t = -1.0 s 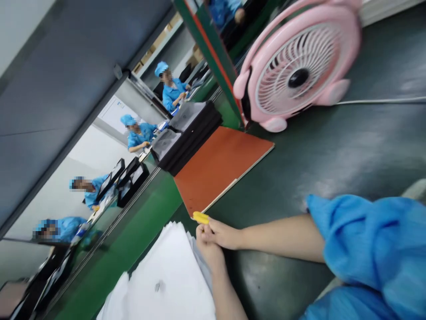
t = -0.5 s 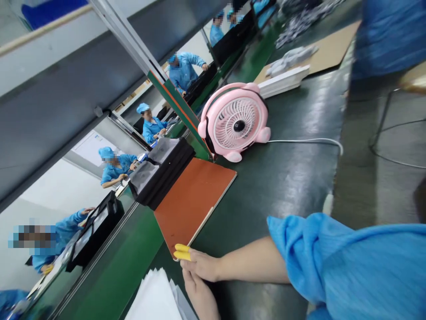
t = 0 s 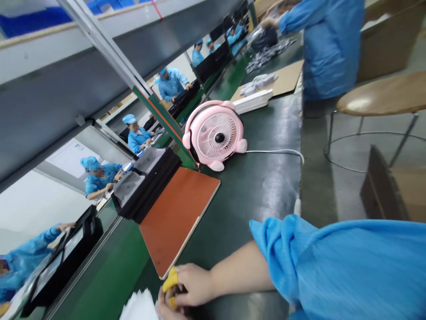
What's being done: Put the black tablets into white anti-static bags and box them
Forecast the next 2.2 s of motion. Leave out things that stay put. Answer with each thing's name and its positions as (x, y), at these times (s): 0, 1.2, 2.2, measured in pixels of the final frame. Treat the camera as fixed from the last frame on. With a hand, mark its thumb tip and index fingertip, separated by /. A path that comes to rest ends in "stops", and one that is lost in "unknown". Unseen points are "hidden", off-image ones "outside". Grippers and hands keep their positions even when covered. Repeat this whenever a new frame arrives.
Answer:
left hand: (155, 298)/(162, 278) outside (170, 293)/(167, 283)
right hand: (173, 309)/(164, 295) (169, 294)/(163, 273) (172, 286)/(165, 275)

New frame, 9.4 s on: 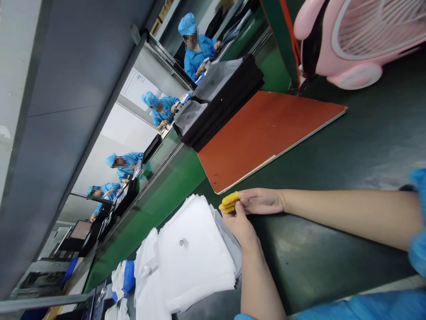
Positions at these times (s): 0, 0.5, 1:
right hand: (236, 199)/(226, 204) (234, 193)/(220, 205) (230, 185)/(226, 194)

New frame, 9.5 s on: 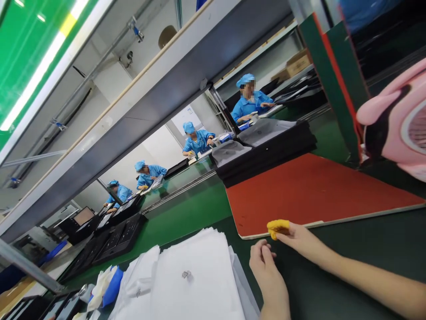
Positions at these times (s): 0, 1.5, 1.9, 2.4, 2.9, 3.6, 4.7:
left hand: (262, 239)/(264, 239) (265, 240)/(275, 260) (269, 239)/(280, 258) (269, 242)/(294, 259) unknown

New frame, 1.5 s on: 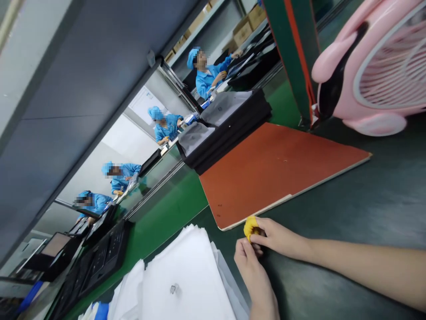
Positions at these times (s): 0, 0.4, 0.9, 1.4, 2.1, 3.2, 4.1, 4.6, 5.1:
left hand: (241, 237)/(254, 252) (244, 235)/(258, 248) (245, 236)/(269, 242) unknown
right hand: (249, 237)/(249, 238) (244, 235)/(249, 234) (239, 237)/(249, 232) (244, 241)/(239, 235) (243, 232)/(235, 228) (251, 228)/(239, 228) (244, 232)/(243, 233) (245, 235)/(242, 235) (247, 236)/(240, 235)

